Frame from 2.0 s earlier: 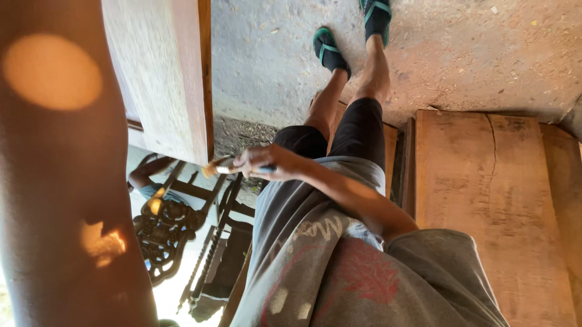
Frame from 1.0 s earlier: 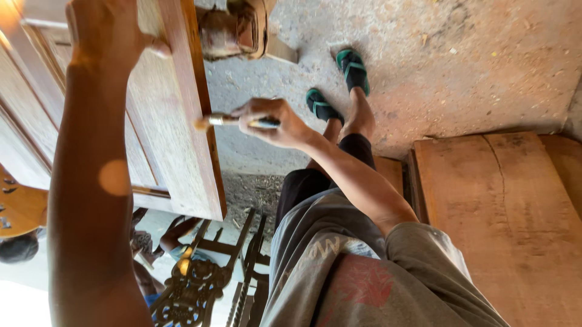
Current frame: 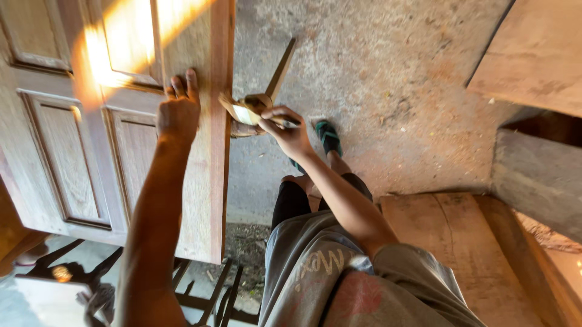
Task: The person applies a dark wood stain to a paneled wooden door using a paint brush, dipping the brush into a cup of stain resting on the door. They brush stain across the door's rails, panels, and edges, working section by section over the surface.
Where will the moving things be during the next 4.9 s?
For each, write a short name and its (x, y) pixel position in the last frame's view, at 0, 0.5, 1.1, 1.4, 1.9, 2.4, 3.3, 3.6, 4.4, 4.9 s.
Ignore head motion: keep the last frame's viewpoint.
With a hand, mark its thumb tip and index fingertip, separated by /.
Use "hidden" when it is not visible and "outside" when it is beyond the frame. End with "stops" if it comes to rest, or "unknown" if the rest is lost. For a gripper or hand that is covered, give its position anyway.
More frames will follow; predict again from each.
yellow-handled paint brush: (256, 116) (250, 85) (341, 10) outside outside outside hidden hidden outside hidden
left hand: (189, 99)/(187, 60) (192, 75)/(187, 40) (199, 75)/(197, 41) (193, 81)/(187, 45) (195, 98)/(186, 61) outside outside outside outside outside
right hand: (259, 112)/(262, 107) (249, 62)/(252, 61) outside outside outside outside unknown

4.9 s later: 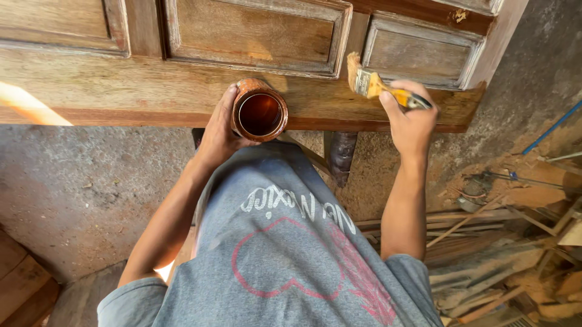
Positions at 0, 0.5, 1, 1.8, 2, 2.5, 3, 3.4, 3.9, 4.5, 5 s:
yellow-handled paint brush: (383, 90) (355, 120) (325, 116) (347, 125) (366, 127) (385, 129) (412, 134) (407, 131) (404, 115) (403, 101) (413, 95)
open can of wood stain: (259, 111) (262, 105) (302, 112) (326, 126) (330, 122) (346, 107) (375, 122) (370, 131) (370, 112) (378, 107) (375, 106)
left hand: (257, 141)/(233, 88) (265, 127)/(238, 78) (288, 129)/(281, 82) (304, 138)/(309, 93) (307, 135)/(313, 89) (323, 125)/(323, 76) (350, 122)/(341, 87) (349, 129)/(334, 98) (355, 112)/(336, 80) (359, 105)/(331, 80) (350, 114)/(325, 88)
right hand: (383, 95)/(392, 85) (361, 123)/(369, 113) (324, 116)/(333, 110) (345, 123)/(352, 120) (373, 125)/(376, 122) (397, 127)/(395, 127) (423, 132)/(421, 129) (416, 130)/(414, 126) (413, 116)/(414, 109) (414, 102)/(409, 94) (427, 94)/(421, 88)

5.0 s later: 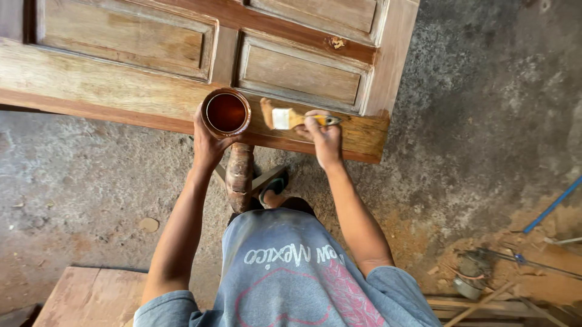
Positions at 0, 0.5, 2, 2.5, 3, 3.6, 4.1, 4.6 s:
yellow-handled paint brush: (297, 119) (322, 86) (314, 77) (297, 81) (310, 88) (255, 63) (266, 65) (255, 77)
left hand: (240, 136)/(202, 103) (186, 93)/(148, 74) (192, 118)/(133, 94) (195, 112)/(154, 104) (176, 90)/(179, 101) (176, 92)/(174, 100) (196, 112)/(164, 104) (193, 122)/(136, 96)
right hand: (309, 117)/(308, 114) (323, 85)/(326, 84) (312, 76)/(314, 73) (295, 78)/(296, 77) (306, 83)/(309, 81) (253, 53)/(258, 59) (267, 70)/(265, 68) (256, 78)/(256, 80)

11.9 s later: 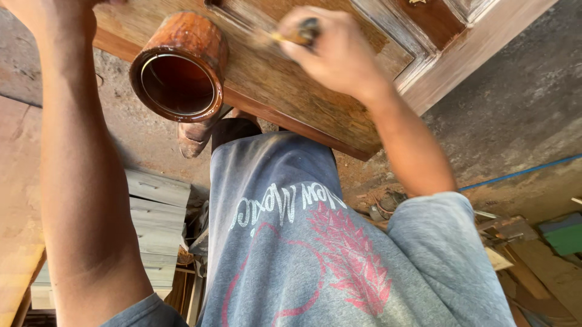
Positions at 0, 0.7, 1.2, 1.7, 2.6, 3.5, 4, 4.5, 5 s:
yellow-handled paint brush: (286, 35) outside (363, 95) (379, 122) (205, 67) outside hidden outside outside
right hand: (285, 43)/(288, 38) outside (360, 96)/(366, 85) (382, 128)/(391, 110) (202, 64)/(213, 47) outside unknown

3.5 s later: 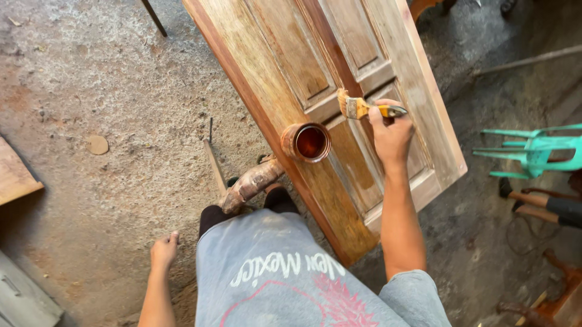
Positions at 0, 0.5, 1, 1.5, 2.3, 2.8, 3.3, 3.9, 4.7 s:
yellow-handled paint brush: (366, 108) outside (314, 21) (367, 127) (322, 133) (342, 153) (343, 175) (381, 166) hidden
left hand: (179, 226)/(178, 238) (185, 285)/(189, 297) (194, 282)/(195, 291) (175, 202)/(172, 204) (203, 211)/(194, 222) (209, 202)/(199, 212) (213, 198)/(202, 207) (207, 207)/(197, 216) (188, 252)/(178, 257)
right hand: (373, 108)/(378, 101) outside (319, 21)/(324, 24) (376, 119)/(377, 120) (318, 125)/(330, 131) (351, 145)/(349, 146) (344, 176)/(348, 172) (379, 168)/(383, 165) (357, 128)/(367, 130)

